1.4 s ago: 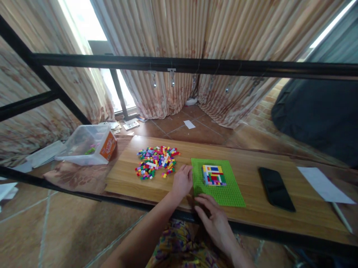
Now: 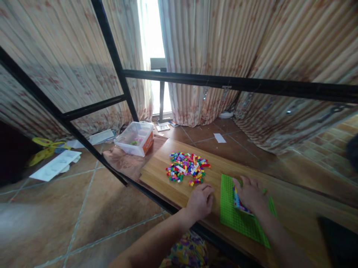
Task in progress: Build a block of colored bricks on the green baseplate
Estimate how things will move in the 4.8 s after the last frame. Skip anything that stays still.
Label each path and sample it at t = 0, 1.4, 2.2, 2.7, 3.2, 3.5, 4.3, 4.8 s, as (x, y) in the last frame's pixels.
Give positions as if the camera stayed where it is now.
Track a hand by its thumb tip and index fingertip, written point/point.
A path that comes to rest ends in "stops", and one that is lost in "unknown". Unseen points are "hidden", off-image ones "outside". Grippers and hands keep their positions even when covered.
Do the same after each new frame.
left hand: (211, 196)/(216, 193) (191, 186)/(195, 184) (191, 185)/(194, 183) (191, 186)/(195, 183) (191, 186)/(194, 183) stops
right hand: (234, 179)/(239, 178) (229, 176)/(230, 177) (236, 190)/(240, 185) (237, 191)/(240, 186) (239, 190)/(244, 186) (288, 207)/(299, 204) (318, 230)/outside (321, 230)/outside

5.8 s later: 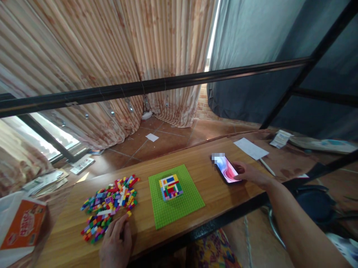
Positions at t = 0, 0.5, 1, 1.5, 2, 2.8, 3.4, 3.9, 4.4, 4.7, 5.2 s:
right hand: (234, 177)/(227, 167) (230, 160)/(232, 165) unknown

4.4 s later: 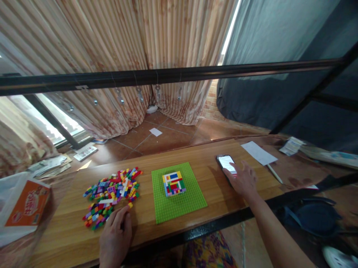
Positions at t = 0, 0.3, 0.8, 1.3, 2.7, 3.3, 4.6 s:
right hand: (225, 169)/(230, 164) (221, 170)/(226, 164) (223, 169)/(227, 163) (235, 179)/(240, 174) (229, 179)/(242, 172) (211, 184)/(215, 174) (199, 183)/(198, 181)

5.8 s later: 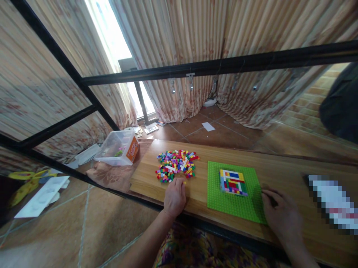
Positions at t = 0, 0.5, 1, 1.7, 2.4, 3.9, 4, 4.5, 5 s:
left hand: (183, 184)/(186, 183) (182, 184)/(184, 184) (183, 183)/(185, 182) (174, 169)/(175, 164) (168, 157)/(167, 157) (167, 159)/(168, 160) (167, 160)/(168, 161) (161, 155)/(162, 152) (165, 157)/(168, 156)

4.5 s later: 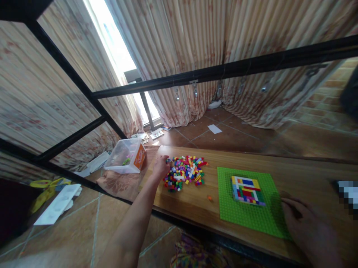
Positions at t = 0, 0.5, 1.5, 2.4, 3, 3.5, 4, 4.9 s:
long light blue brick: hidden hidden (205, 206) (209, 219) (211, 227) hidden hidden (189, 189)
white brick: hidden hidden (206, 197) hidden hidden (209, 205) (206, 204) hidden
left hand: (168, 162)/(169, 158) (172, 163)/(175, 163) (208, 197)/(208, 195) (213, 212)/(213, 216) (211, 210)/(212, 215) (213, 205)/(213, 209) unknown
right hand: (284, 206)/(282, 202) (284, 204)/(281, 203) (232, 207)/(228, 200) (210, 207)/(209, 216) (210, 206)/(209, 216) (211, 200)/(210, 208) (209, 198)/(209, 208) (195, 187)/(200, 187)

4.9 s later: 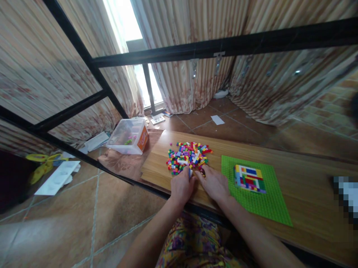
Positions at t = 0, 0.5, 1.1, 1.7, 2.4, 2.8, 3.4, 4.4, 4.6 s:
long light blue brick: (191, 173) (188, 176) (196, 179) (240, 173) (237, 166) stops
left hand: (194, 178)/(190, 170) (190, 179)/(189, 171) (201, 184)/(202, 185) (226, 176)/(229, 175) (234, 162)/(236, 159) (237, 162)/(238, 160) (237, 164)/(239, 161) (179, 154)/(178, 151) (178, 154)/(179, 152)
right hand: (198, 171)/(202, 172) (208, 185)/(207, 178) (203, 180)/(198, 173) (249, 176)/(242, 174) (248, 165)/(241, 166) (247, 165)/(241, 167) (247, 167)/(242, 168) (296, 196)/(289, 194) (295, 196)/(289, 194)

